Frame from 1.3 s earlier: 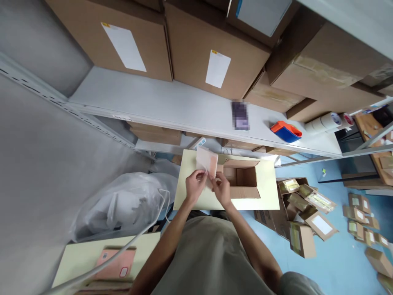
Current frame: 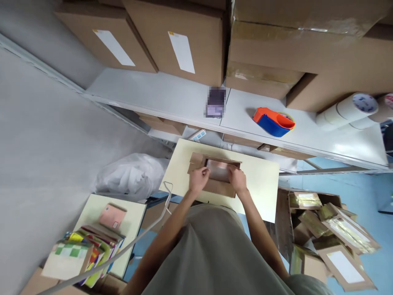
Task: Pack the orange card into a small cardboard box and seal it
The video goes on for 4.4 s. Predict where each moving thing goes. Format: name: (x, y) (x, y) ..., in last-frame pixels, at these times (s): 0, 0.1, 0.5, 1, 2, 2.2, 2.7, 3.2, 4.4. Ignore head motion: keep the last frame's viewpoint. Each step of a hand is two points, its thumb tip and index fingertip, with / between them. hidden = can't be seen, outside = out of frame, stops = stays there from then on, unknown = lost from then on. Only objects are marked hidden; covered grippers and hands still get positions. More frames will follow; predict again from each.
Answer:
orange and blue tape dispenser: (274, 122) (274, 122) (274, 122) (274, 122) (274, 122) (274, 122) (269, 122) (250, 128) (194, 179)
left hand: (206, 170)/(209, 171) (195, 166)/(196, 163) (194, 164)/(194, 161) (206, 159)/(205, 153) (202, 163)/(200, 162) (200, 168)/(202, 166) (214, 148)/(217, 144) (194, 145)/(198, 138) (180, 168)/(188, 171)
right hand: (231, 171)/(227, 168) (239, 172)/(235, 170) (240, 181)/(241, 178) (229, 190)/(239, 174) (238, 176)/(237, 173) (236, 179)/(233, 176) (269, 127)/(279, 119) (245, 138)/(257, 130) (186, 182)/(201, 186)

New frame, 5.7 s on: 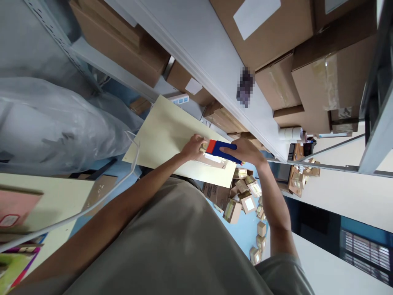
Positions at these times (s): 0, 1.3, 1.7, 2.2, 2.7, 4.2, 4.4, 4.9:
small cardboard box: (213, 156) (209, 155) (211, 155) (211, 155) (212, 155) (211, 144) stops
orange and blue tape dispenser: (223, 151) (217, 159) (238, 169) (228, 166) (228, 159) (214, 192) (216, 192) (226, 187)
left hand: (203, 152)/(207, 142) (201, 144)/(196, 143) (201, 145)/(197, 143) (202, 145)/(198, 145) (206, 145)/(201, 147) (214, 197)/(216, 193) (217, 200)/(218, 197) (236, 197)/(234, 192)
right hand: (221, 148)/(234, 156) (225, 160)/(227, 161) (244, 169)/(246, 173) (230, 169)/(229, 168) (239, 159)/(231, 164) (218, 202)/(220, 200) (221, 203)/(223, 200) (233, 199)/(233, 193)

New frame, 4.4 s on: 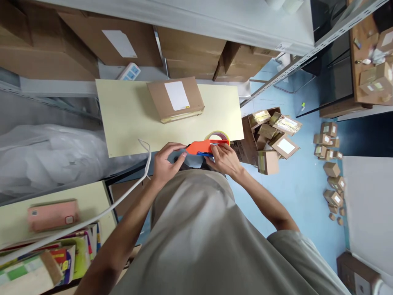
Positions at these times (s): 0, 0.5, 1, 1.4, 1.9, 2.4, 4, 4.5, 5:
small cardboard box: (176, 99) (176, 99) (176, 99) (176, 99) (176, 99) (176, 99) (171, 93) (185, 91) (190, 94)
orange and blue tape dispenser: (208, 147) (224, 134) (233, 130) (233, 134) (228, 133) (219, 111) (211, 111) (202, 124) (216, 124)
left hand: (185, 151)/(187, 148) (214, 138)/(212, 134) (228, 129)/(225, 125) (228, 130)/(224, 130) (214, 130)/(212, 133) (193, 113)/(193, 115) (186, 97)/(183, 101) (195, 99)/(178, 95) (201, 93)/(192, 96)
right hand: (205, 154)/(209, 150) (224, 144)/(225, 138) (235, 137)/(235, 130) (236, 139)/(233, 130) (231, 137)/(230, 128) (217, 117)/(221, 109) (210, 118)/(211, 113) (202, 130)/(201, 126) (220, 128)/(216, 126)

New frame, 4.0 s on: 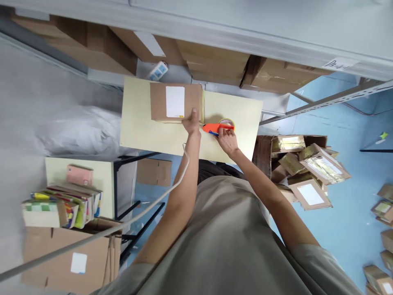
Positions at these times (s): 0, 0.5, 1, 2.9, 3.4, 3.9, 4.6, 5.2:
small cardboard box: (177, 102) (189, 103) (193, 107) (184, 124) (183, 123) (181, 121) (164, 125) (164, 125)
orange and blue tape dispenser: (219, 128) (202, 140) (216, 143) (207, 141) (232, 138) (216, 125) (238, 56) outside
left hand: (193, 108)/(192, 110) (200, 113)/(184, 105) (210, 108)/(200, 108) (204, 139)/(193, 118) (203, 136)/(201, 127) (205, 140)/(203, 126) (206, 94)/(208, 52) (185, 70)/(187, 58)
right hand: (215, 135)/(219, 129) (201, 146)/(202, 141) (222, 150)/(219, 145) (211, 146)/(207, 143) (237, 144)/(233, 140) (209, 134)/(211, 128) (218, 69)/(231, 57) outside

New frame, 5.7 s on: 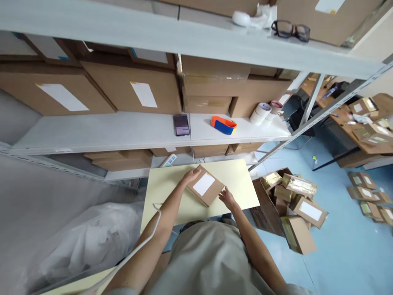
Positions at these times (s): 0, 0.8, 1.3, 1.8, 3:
small cardboard box: (205, 185) (225, 190) (226, 195) (285, 211) (368, 233)
left hand: (202, 168)/(198, 173) (214, 188)/(211, 193) (212, 194)/(211, 195) (275, 212)/(268, 213) (374, 258)/(360, 249)
right hand: (226, 183)/(218, 189) (239, 187)/(236, 191) (243, 195)/(241, 202) (307, 213)/(296, 214) outside/(387, 215)

